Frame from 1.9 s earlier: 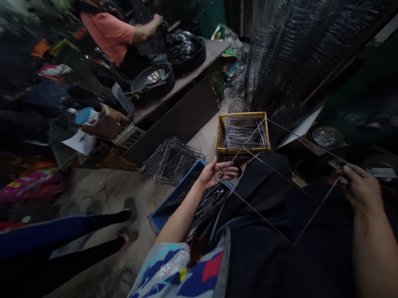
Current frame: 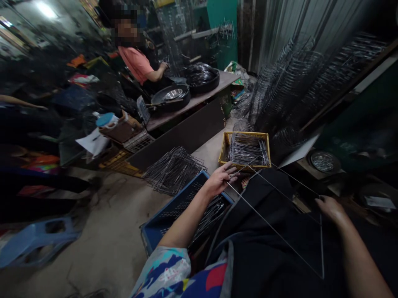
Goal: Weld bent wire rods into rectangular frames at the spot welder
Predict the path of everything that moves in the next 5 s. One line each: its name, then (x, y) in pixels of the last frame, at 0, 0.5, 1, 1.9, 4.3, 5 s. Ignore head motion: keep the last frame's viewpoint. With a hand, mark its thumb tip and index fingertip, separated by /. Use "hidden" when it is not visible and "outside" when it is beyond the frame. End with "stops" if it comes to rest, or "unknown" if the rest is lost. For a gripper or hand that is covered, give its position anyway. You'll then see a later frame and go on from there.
rectangular wire frame with crossbar: (283, 198) (278, 194) (263, 165) hidden hidden hidden
left hand: (230, 180)/(233, 161) (236, 188)/(237, 183) (230, 172)/(229, 168) (214, 174)/(206, 169) (188, 208)/(183, 203) (179, 206)/(180, 200)
right hand: (315, 198)/(318, 201) (320, 174)/(322, 168) (312, 161)/(312, 158) (316, 200)/(314, 198) (257, 188)/(257, 183) (212, 213)/(211, 217)

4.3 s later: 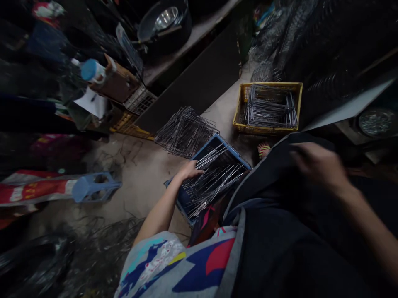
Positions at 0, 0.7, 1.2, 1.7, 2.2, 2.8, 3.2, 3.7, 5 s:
bundle of bent wire rods: (210, 161) (206, 162) (202, 167) (203, 148) (211, 141) (224, 135) (221, 134) (224, 128) (224, 119)
left hand: (203, 172)/(198, 167) (194, 170)/(194, 164) (200, 170)/(202, 163) (193, 160)/(189, 151) (217, 138)/(206, 133) (225, 124)/(218, 126) (227, 124)/(220, 123) (221, 123)/(217, 121) (219, 101)/(215, 101)
right hand: (289, 160)/(287, 153) (227, 178)/(227, 180) (231, 185)/(225, 182) (240, 169)/(238, 165) (240, 168)/(237, 165) (240, 171)/(238, 169) (225, 164)/(223, 166) (218, 147)/(219, 147) (227, 145)/(228, 144)

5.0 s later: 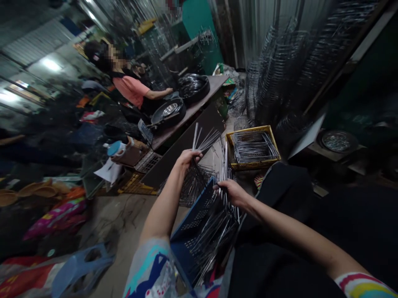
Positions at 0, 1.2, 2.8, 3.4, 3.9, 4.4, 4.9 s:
bundle of bent wire rods: (210, 165) (213, 178) (217, 173) (217, 179) (215, 189) (215, 186) (209, 176)
left hand: (205, 153)/(201, 154) (199, 177)/(199, 178) unknown
right hand: (216, 184)/(216, 183) (222, 194)/(222, 186) (246, 186)/(242, 180) (246, 178)/(242, 172) (237, 160)/(230, 162) (224, 161)/(222, 161) (209, 196)/(211, 201)

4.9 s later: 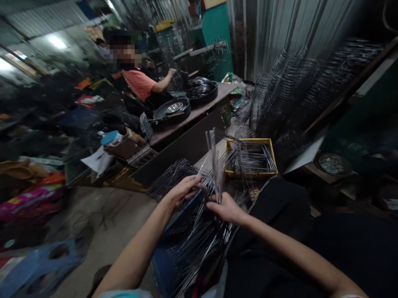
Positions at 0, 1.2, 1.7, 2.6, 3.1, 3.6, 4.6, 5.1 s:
bundle of bent wire rods: (210, 184) (217, 189) (215, 190) (215, 189) (211, 196) (213, 195) (225, 184) (225, 185)
left hand: (202, 179)/(202, 187) (204, 201)/(205, 195) (202, 202)/(204, 195) (201, 199)/(204, 193) (202, 190)/(206, 190) (202, 186)/(205, 188) (220, 198)/(218, 192) (220, 200)/(218, 193)
right hand: (207, 205)/(208, 210) (211, 196)/(210, 200) (211, 201)/(210, 203) (212, 207)/(212, 206) (214, 227)/(214, 224) unknown

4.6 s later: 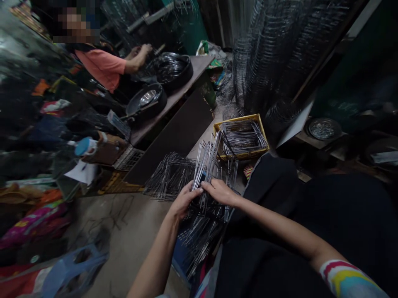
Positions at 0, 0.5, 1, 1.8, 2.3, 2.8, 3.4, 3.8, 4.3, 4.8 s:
bundle of bent wire rods: (210, 174) (209, 175) (210, 180) (210, 180) (219, 182) (226, 179) (226, 182) (221, 175) (178, 182) (175, 188)
left hand: (204, 190)/(203, 183) (205, 191)/(205, 184) (205, 191)/(205, 186) (206, 191)/(204, 187) (211, 190)/(205, 188) (221, 187)/(219, 184) (213, 188)/(210, 188) (207, 183)/(203, 183) (144, 186)/(136, 188) (134, 190)/(126, 198)
right hand: (202, 182)/(206, 191) (205, 184)/(206, 187) (211, 183)/(209, 179) (213, 184)/(214, 182) (241, 151)/(245, 152) (235, 170)/(237, 171) (254, 155)/(259, 154) (251, 169)/(254, 167) (261, 162)/(268, 168) (260, 163)/(266, 167)

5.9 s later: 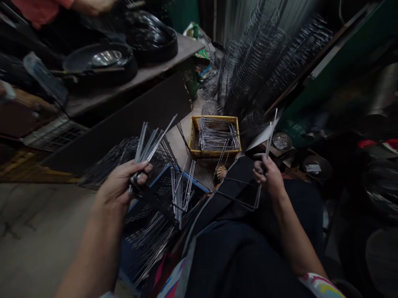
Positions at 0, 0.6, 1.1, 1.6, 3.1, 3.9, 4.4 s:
bundle of bent wire rods: (174, 182) (154, 182) (178, 225) (226, 209) (251, 182) (284, 186) (284, 186)
left hand: (152, 166)/(148, 165) (129, 140)/(146, 161) (194, 175)/(195, 173) (248, 177)/(234, 165) (242, 179)/(251, 167) (256, 156)/(258, 155) unknown
right hand: (259, 156)/(254, 157) (186, 213)/(182, 213) unknown

